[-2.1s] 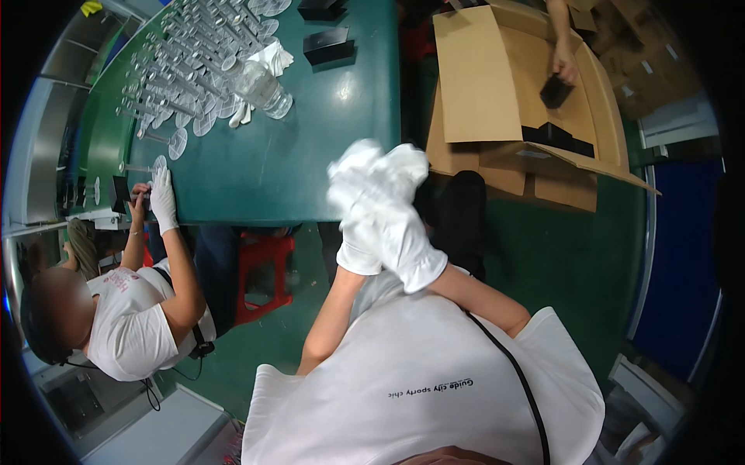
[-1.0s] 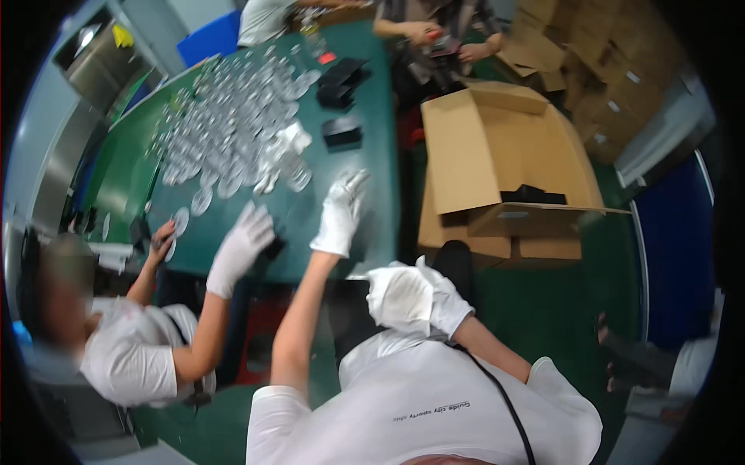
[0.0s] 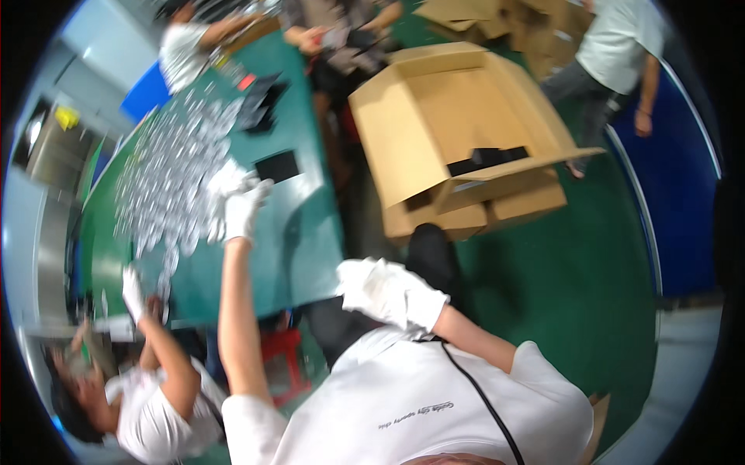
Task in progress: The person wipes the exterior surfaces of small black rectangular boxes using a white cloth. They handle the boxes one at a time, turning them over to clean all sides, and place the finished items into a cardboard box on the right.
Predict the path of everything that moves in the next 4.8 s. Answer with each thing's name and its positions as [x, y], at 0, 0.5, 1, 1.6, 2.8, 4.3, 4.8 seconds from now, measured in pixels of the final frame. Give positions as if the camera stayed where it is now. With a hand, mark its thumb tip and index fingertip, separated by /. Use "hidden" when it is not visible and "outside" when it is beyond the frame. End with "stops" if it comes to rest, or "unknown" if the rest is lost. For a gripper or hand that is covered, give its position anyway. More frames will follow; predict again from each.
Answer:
white cloth: [367, 285] [311, 207] [287, 278] [302, 210] [307, 281] [367, 276] [304, 206]
small black box: [277, 167] [283, 267] [283, 256] [284, 265] [297, 266] hidden hidden
small black box: hidden hidden hidden [236, 198] [236, 198] [275, 217] [302, 252]
left hand: [268, 184]/[263, 185] [314, 283]/[301, 278] [310, 285]/[307, 283] [280, 260]/[294, 246] [324, 286]/[310, 274] [283, 231]/[281, 227] [278, 261]/[301, 243]
right hand: [360, 291]/[346, 286] [317, 226]/[308, 206] [287, 323]/[280, 314] [314, 231]/[301, 206] [304, 327]/[295, 315] [381, 236]/[355, 254] [297, 234]/[290, 213]

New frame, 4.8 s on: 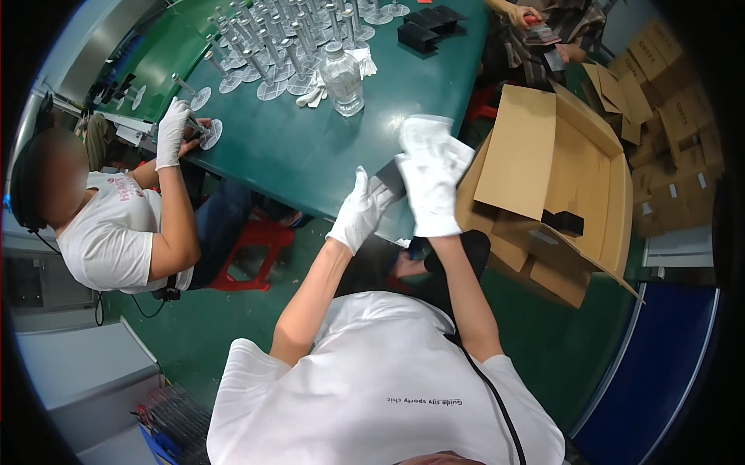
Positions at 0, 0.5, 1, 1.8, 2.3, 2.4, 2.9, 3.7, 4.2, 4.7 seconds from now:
white cloth: [433, 145] [410, 240] [403, 177] [433, 164] [384, 223] [401, 228] [425, 249] [457, 144] [413, 245] [424, 173]
small black box: [391, 180] [389, 169] [398, 157] [398, 204] [332, 141] [307, 136] [309, 137] hidden hidden hidden
small black box: hidden hidden hidden [383, 82] [383, 82] [383, 82] [373, 78] [416, 176] [409, 181] [408, 182]
left hand: [365, 170]/[393, 171] [353, 176]/[360, 185] [368, 187]/[392, 185] [397, 224]/[407, 216] [328, 153]/[330, 155] [319, 162]/[315, 154] [409, 107]/[387, 85] [392, 179]/[409, 179] [400, 187]/[414, 192] [397, 189]/[403, 195]
right hand: [407, 163]/[414, 140] [436, 220]/[428, 210] [382, 217]/[380, 191] [428, 186]/[439, 157] [393, 219]/[388, 191] [408, 224]/[405, 192] [471, 219]/[438, 212] [447, 162]/[449, 139] [411, 251]/[407, 236] [414, 188]/[427, 163]

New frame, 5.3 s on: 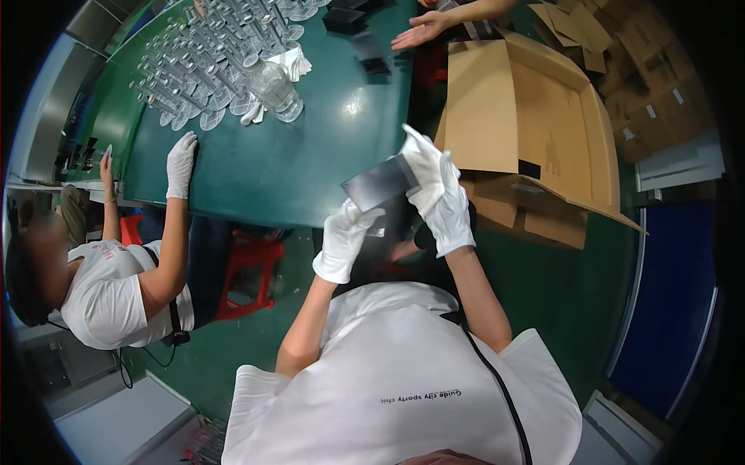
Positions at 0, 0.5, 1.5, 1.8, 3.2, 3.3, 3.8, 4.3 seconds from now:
white cloth: [424, 169] [379, 165] [383, 249] [368, 265] [397, 161] [406, 160] [421, 144] [409, 143]
small black box: [381, 184] [344, 192] [248, 155] [248, 155] hidden hidden hidden hidden
small black box: [370, 53] [370, 53] [370, 53] [309, 67] [403, 184] [392, 186] [394, 183] [382, 182]
left hand: [377, 212]/[378, 204] [362, 215]/[362, 202] [347, 146]/[323, 124] [338, 90]/[322, 74] [373, 192]/[379, 190] [368, 194]/[369, 201] [379, 196]/[373, 218] [383, 195]/[387, 195]
right hand: [437, 165]/[423, 158] [358, 208]/[354, 177] [413, 207]/[379, 218] [386, 244]/[369, 243] [443, 161]/[418, 156] [445, 160]/[421, 155] [419, 179]/[428, 149] [396, 182]/[405, 146]

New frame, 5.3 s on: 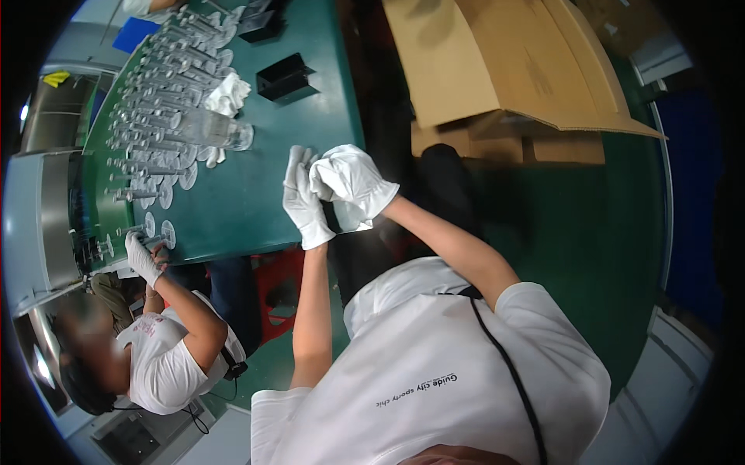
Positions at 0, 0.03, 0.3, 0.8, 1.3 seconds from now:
white cloth: [335, 174] [337, 178] [340, 184] [338, 186] [348, 190]
right hand: [323, 184]/[325, 175] [324, 186]/[326, 178] [323, 192]/[326, 184] [323, 186]/[327, 180] [336, 191]/[340, 180]

